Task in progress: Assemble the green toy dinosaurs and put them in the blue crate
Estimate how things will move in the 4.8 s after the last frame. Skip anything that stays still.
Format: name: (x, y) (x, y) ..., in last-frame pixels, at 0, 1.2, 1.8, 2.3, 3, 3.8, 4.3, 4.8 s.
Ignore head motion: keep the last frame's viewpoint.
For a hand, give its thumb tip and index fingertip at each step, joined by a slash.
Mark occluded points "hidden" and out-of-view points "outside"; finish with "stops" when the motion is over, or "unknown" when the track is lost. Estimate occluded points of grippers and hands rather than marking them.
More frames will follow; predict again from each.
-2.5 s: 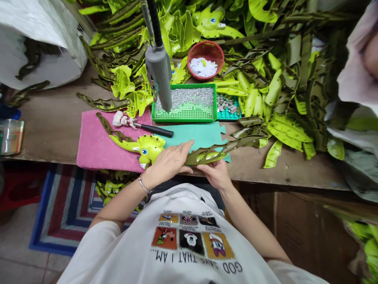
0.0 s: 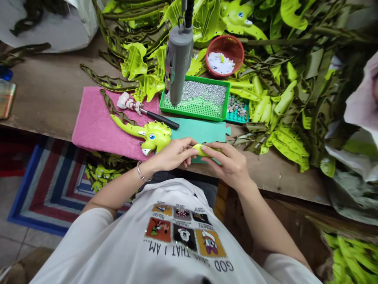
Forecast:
green toy dinosaur bow: (161, 139) (155, 133) (156, 123) (157, 122) (159, 123) (148, 125) (155, 138) (190, 146)
lime green plastic cover piece: (202, 150) (198, 147) (209, 139) (205, 140) (199, 138) (212, 142) (199, 147) (231, 150)
left hand: (199, 152)/(198, 152) (187, 145)/(199, 135) (195, 142)/(195, 134) (193, 142)/(194, 135) (193, 137)/(195, 134) (212, 146)/(212, 139) (130, 136)/(141, 122) (168, 147)/(178, 130)
right hand: (205, 158)/(201, 149) (201, 151)/(199, 146) (221, 146)/(225, 137) (219, 145)/(217, 143) (202, 144)/(198, 134) (216, 145)/(215, 141) (209, 149)/(196, 140) (237, 132)/(225, 122)

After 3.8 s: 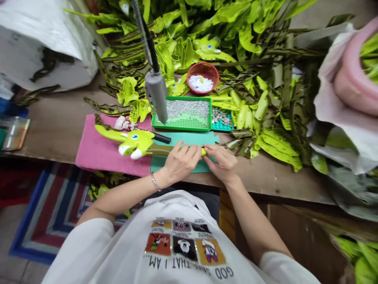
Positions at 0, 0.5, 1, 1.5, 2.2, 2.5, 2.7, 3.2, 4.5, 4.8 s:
green toy dinosaur bow: (142, 143) (150, 153) (182, 158) stops
lime green plastic cover piece: (203, 151) (193, 157) (222, 157) (232, 153) stops
handful of small screws: hidden hidden hidden hidden (187, 110) (176, 132) (170, 149) (167, 159) (145, 167) (141, 167)
left hand: (200, 156)/(200, 149) (126, 154)/(136, 140) (161, 160)/(168, 145) (189, 136)/(189, 124) (185, 107)/(187, 102) (173, 125)/(177, 121) (166, 145)/(172, 142) (164, 154)/(171, 151) (140, 165)/(145, 158) (137, 166)/(141, 159)
right hand: (204, 154)/(202, 151) (199, 159)/(185, 152) (221, 141)/(209, 133) (194, 111)/(189, 114) (193, 104)/(194, 101) (190, 139)/(191, 137) (188, 149)/(187, 150) (176, 156)/(172, 153) (155, 155)/(154, 156) (151, 157)/(149, 158)

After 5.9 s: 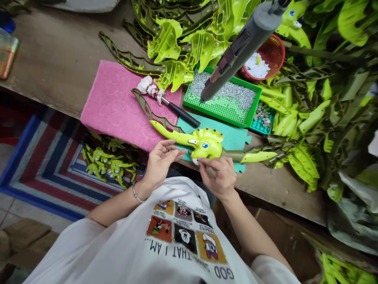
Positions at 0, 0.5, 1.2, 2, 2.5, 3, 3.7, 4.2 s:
green toy dinosaur bow: (209, 146) (209, 146) (209, 146) (200, 147) (200, 143) (199, 145) (198, 147) (203, 146)
gray electric screwdriver: (243, 49) (243, 49) (243, 49) (187, 60) hidden hidden (205, 120) (255, 131)
left hand: (179, 150)/(174, 142) (149, 128)/(145, 126) (147, 124)/(139, 115) (181, 133)/(163, 128) (178, 132)/(161, 124) (177, 131)/(162, 127) stops
right hand: (202, 161)/(203, 160) (213, 152)/(221, 140) (220, 143)/(234, 132) (154, 80)/(157, 80) unknown

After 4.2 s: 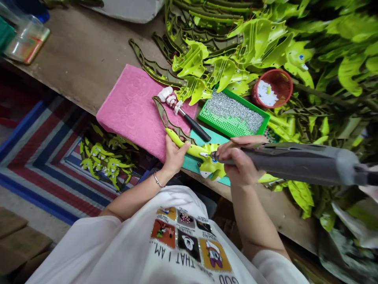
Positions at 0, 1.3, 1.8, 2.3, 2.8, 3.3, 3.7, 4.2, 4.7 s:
green toy dinosaur bow: (214, 160) (220, 162) (219, 161) (216, 155) (211, 154) (209, 152) (203, 150) (201, 149) (201, 148)
lime green plastic cover piece: (267, 178) (277, 181) (275, 179) (273, 176) (260, 174) (247, 172) (243, 167) hidden hidden
gray electric screwdriver: (289, 163) (296, 158) (339, 211) (266, 193) (343, 191) (301, 119) (298, 116) (283, 144) (264, 179)
left hand: (192, 142)/(177, 134) (195, 142)/(179, 133) (209, 182)/(203, 162) (207, 170)/(206, 165) (200, 165)/(203, 157) (210, 169)/(217, 134) (206, 163)/(213, 134) (207, 164)/(215, 137) (207, 161)/(215, 136)
right hand: (235, 149)/(238, 143) (246, 151)/(251, 153) (272, 187)/(259, 191) (218, 177)/(223, 172) (264, 170)/(270, 155) (284, 106)/(280, 108) (280, 104)/(279, 108) unknown

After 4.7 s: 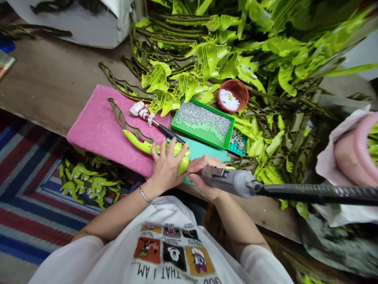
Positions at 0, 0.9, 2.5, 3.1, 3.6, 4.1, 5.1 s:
green toy dinosaur bow: (177, 156) (168, 157) (154, 148) stops
lime green plastic cover piece: hidden (209, 169) (196, 162) (196, 163) (189, 164) (189, 164) (197, 162)
gray electric screwdriver: (226, 180) (244, 114) hidden (237, 113) (233, 165) (235, 153) (254, 115)
left hand: (184, 168)/(186, 144) (177, 171)/(180, 144) (175, 164)/(179, 156) (182, 165)/(180, 158) (184, 163)/(179, 158) (182, 164)/(179, 159) (183, 165)/(190, 157)
right hand: (188, 178)/(192, 174) (220, 109)/(220, 110) unknown

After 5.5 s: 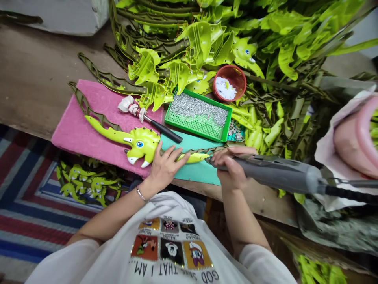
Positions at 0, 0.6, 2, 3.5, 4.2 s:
green toy dinosaur bow: (146, 146) (146, 145) (101, 179) (110, 175) (101, 183)
lime green plastic cover piece: (194, 158) (192, 157) (169, 169) (111, 129) (111, 133)
gray electric screwdriver: (272, 173) (244, 151) (174, 84) stops
cloth-wrapped hammer with black handle: (148, 119) (148, 119) (148, 119) (125, 161) (136, 113)
left hand: (181, 161)/(189, 155) (181, 161)/(189, 156) (71, 181)/(60, 165) (104, 193)/(91, 172) (91, 205)/(80, 181)
right hand: (229, 160)/(232, 154) (209, 154)/(211, 152) (231, 150)/(231, 145) (136, 169)/(118, 161) (136, 134)/(127, 117)

